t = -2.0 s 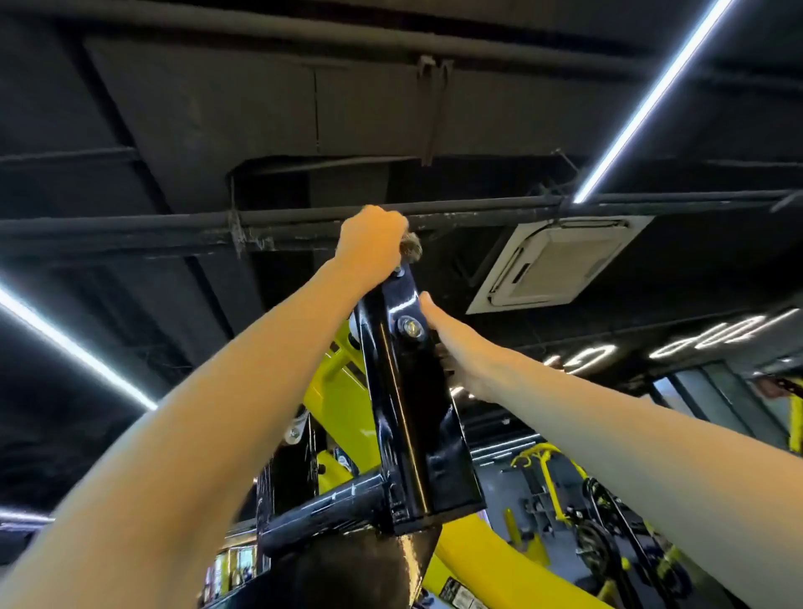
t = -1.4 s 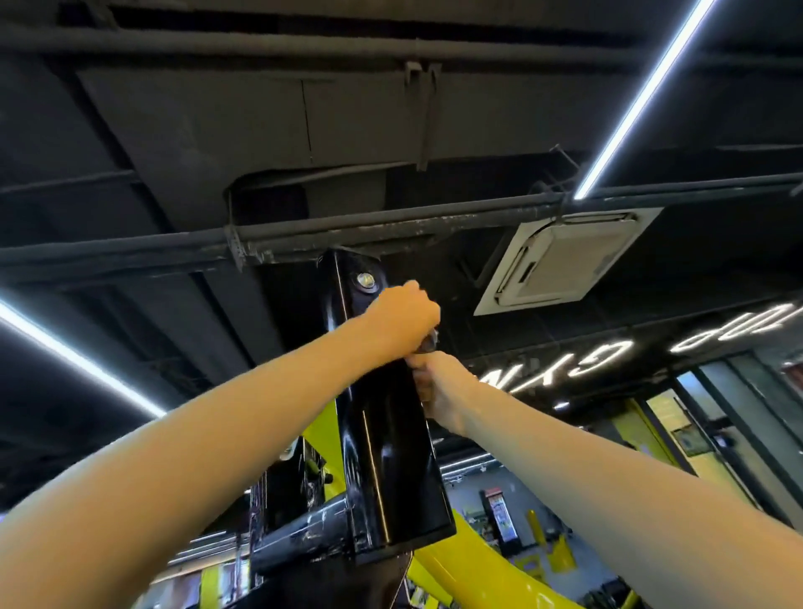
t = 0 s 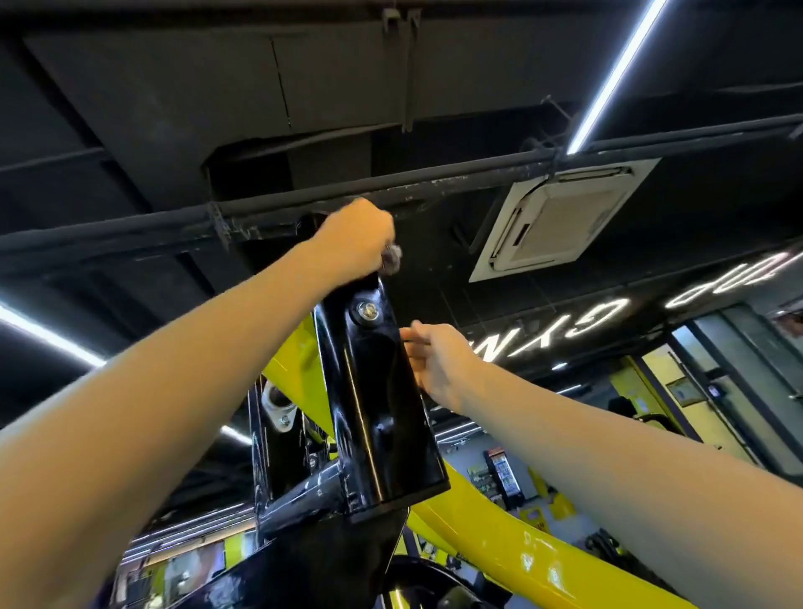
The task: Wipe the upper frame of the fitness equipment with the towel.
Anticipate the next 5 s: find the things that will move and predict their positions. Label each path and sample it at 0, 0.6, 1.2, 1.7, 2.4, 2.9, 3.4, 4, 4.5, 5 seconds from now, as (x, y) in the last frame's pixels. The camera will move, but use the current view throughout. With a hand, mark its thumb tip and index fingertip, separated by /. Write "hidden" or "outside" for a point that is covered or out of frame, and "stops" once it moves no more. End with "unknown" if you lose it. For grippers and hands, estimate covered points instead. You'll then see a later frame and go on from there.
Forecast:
small blue-gray towel: (390, 259) (408, 330) (437, 486) (343, 368) hidden hidden (332, 396) (337, 455) (331, 391) (325, 337)
left hand: (376, 248)/(381, 243) (385, 321)/(400, 307) (397, 488)/(433, 469) (329, 387)/(333, 357) unknown
right hand: (409, 328)/(398, 339) (457, 328)/(418, 373) (452, 339)/(424, 388) (383, 336)/(411, 348) (317, 363)/(356, 362) (339, 363)/(358, 364) (325, 373)/(344, 385) (331, 340)/(356, 373) unknown

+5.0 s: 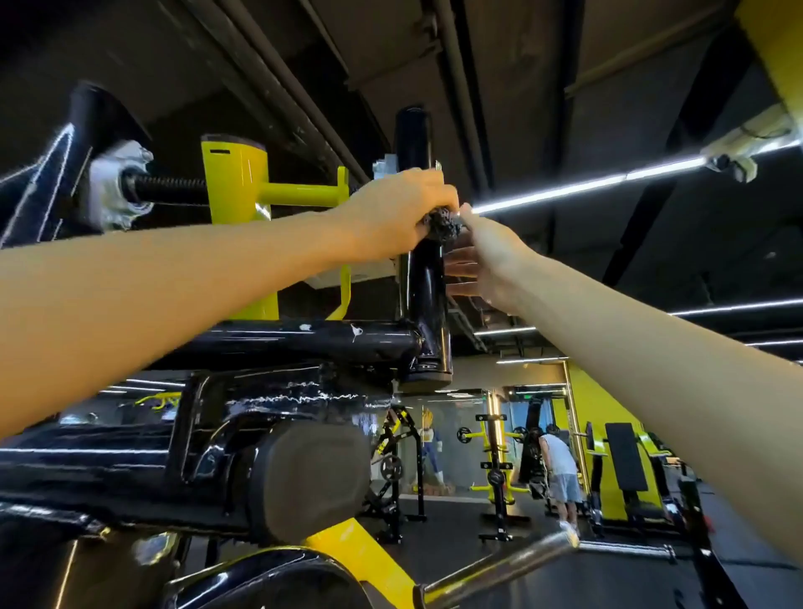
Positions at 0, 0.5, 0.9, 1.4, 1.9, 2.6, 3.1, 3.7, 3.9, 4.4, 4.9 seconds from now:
small blue-gray towel: (443, 226) (442, 149) (447, 301) (442, 328) (443, 299) (226, 215) outside outside outside (38, 158) (50, 118)
left hand: (427, 222)/(451, 210) (418, 140)/(442, 133) (435, 284)/(468, 279) (427, 314)/(454, 311) (435, 292)/(465, 288) (221, 215)/(242, 209) outside outside outside (2, 153)/(35, 134) (26, 124)/(49, 100)
right hand: (459, 206)/(433, 235) (438, 240)/(429, 249) (458, 268)/(444, 266) (452, 290)/(441, 287) (462, 287)/(447, 319) (416, 225)/(396, 226) outside outside (14, 260)/(39, 261) (67, 178)/(97, 155) (68, 192)/(83, 167)

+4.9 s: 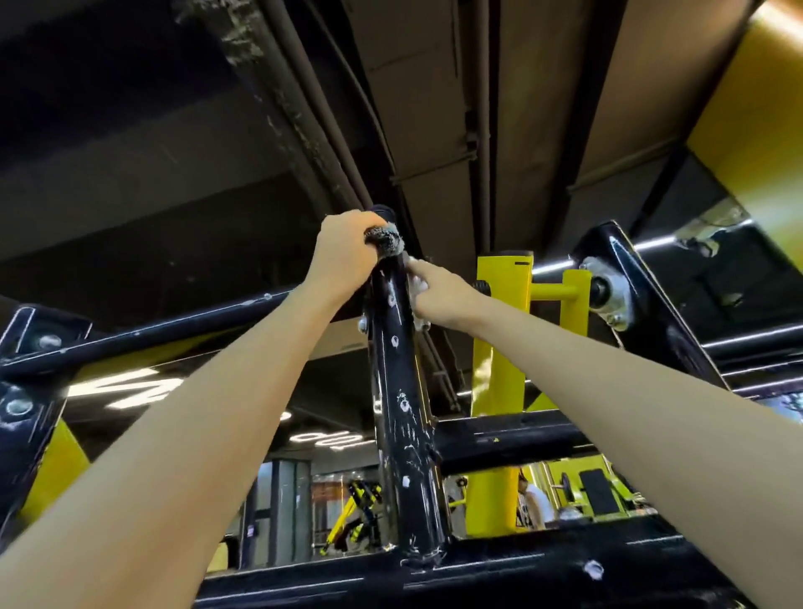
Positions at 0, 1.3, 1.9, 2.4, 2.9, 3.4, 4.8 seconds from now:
small blue-gray towel: (385, 240) (384, 220) (413, 225) (419, 282) (412, 343) (385, 283) (392, 361)
left hand: (365, 245)/(384, 225) (363, 228)/(384, 207) (392, 211)/(414, 205) (408, 275)/(431, 267) (410, 346)/(428, 336) (383, 288)/(396, 269) (369, 368)/(387, 350)
right hand: (405, 302)/(393, 278) (429, 298)/(416, 297) (424, 284)/(406, 271) (456, 284)/(438, 281) (428, 377)/(410, 373) (412, 368)/(402, 371) (437, 398)/(412, 387)

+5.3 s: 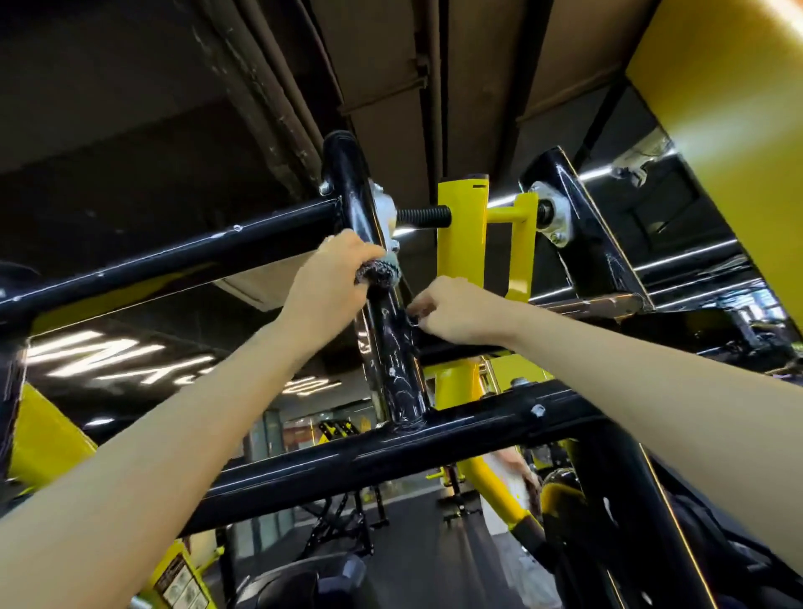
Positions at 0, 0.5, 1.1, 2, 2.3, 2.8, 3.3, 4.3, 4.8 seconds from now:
small blue-gray towel: (380, 270) (401, 321) (401, 248) (404, 300) (413, 300) (398, 322) (405, 398) (393, 393) (370, 360)
left hand: (360, 272)/(383, 249) (385, 331)/(405, 303) (383, 237)/(394, 225) (408, 276)/(401, 284) (406, 274)/(426, 276) (397, 326)/(398, 305) (400, 404)/(412, 377) (386, 406)/(392, 385) (377, 378)/(366, 362)
right hand: (426, 319)/(405, 315) (430, 333)/(421, 325) (424, 328)/(418, 321) (442, 310)/(441, 305) (442, 316)/(436, 304) (431, 334)/(411, 330) (438, 344)/(411, 320) (440, 349)/(412, 320) (436, 350)/(411, 337)

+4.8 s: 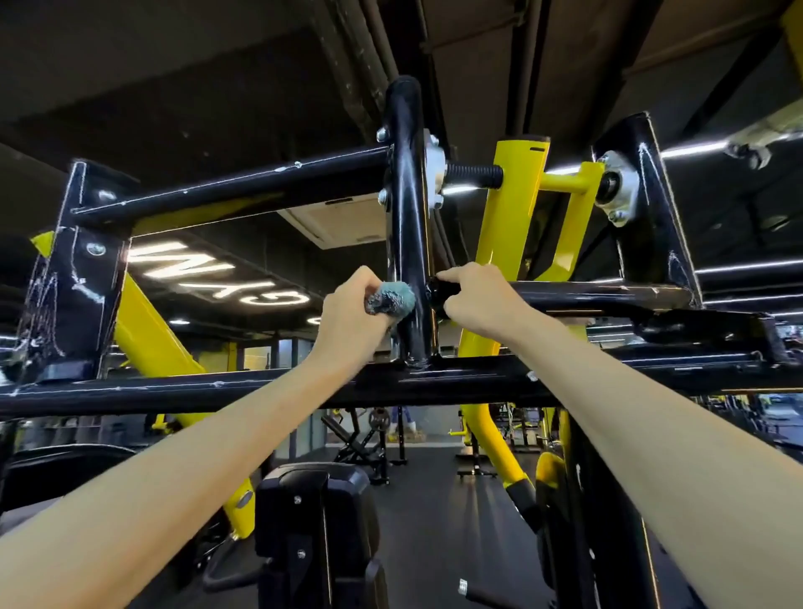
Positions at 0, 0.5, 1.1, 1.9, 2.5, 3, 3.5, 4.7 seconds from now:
small blue-gray towel: (391, 300) (412, 335) (415, 358) (397, 329) (395, 275) (382, 255) (392, 266) (391, 223)
left hand: (396, 317)/(387, 301) (412, 331)/(396, 316) (392, 350)/(429, 336) (390, 324)/(384, 316) (378, 266)/(377, 259) (368, 250)/(372, 239) (386, 260)/(381, 255) (380, 228)/(389, 216)
right hand: (453, 302)/(434, 287) (403, 269)/(438, 287) (422, 273)/(436, 288) (393, 268)/(433, 285) (401, 267)/(440, 268) (387, 253)/(439, 257) (391, 255)/(438, 251) (390, 262)/(433, 260)

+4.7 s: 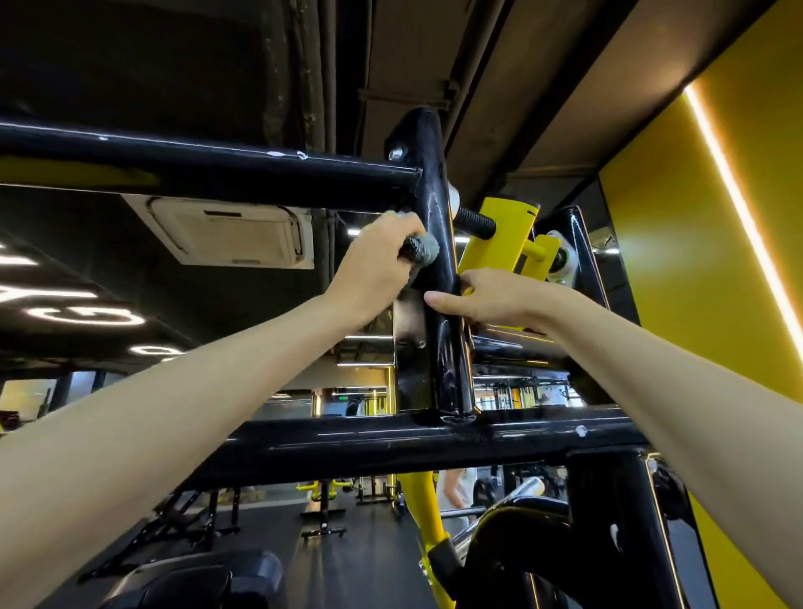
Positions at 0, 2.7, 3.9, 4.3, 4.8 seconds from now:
small blue-gray towel: (419, 250) (389, 230) (393, 129) (441, 142) (424, 276)
left hand: (404, 253)/(418, 242) (374, 238)/(369, 232) (395, 118)/(370, 98) (424, 133)/(438, 123) (409, 283)/(427, 265)
right hand: (419, 294)/(445, 299) (428, 288)/(446, 292) (406, 214)/(436, 194) (415, 206)/(446, 174) (461, 268)/(444, 270)

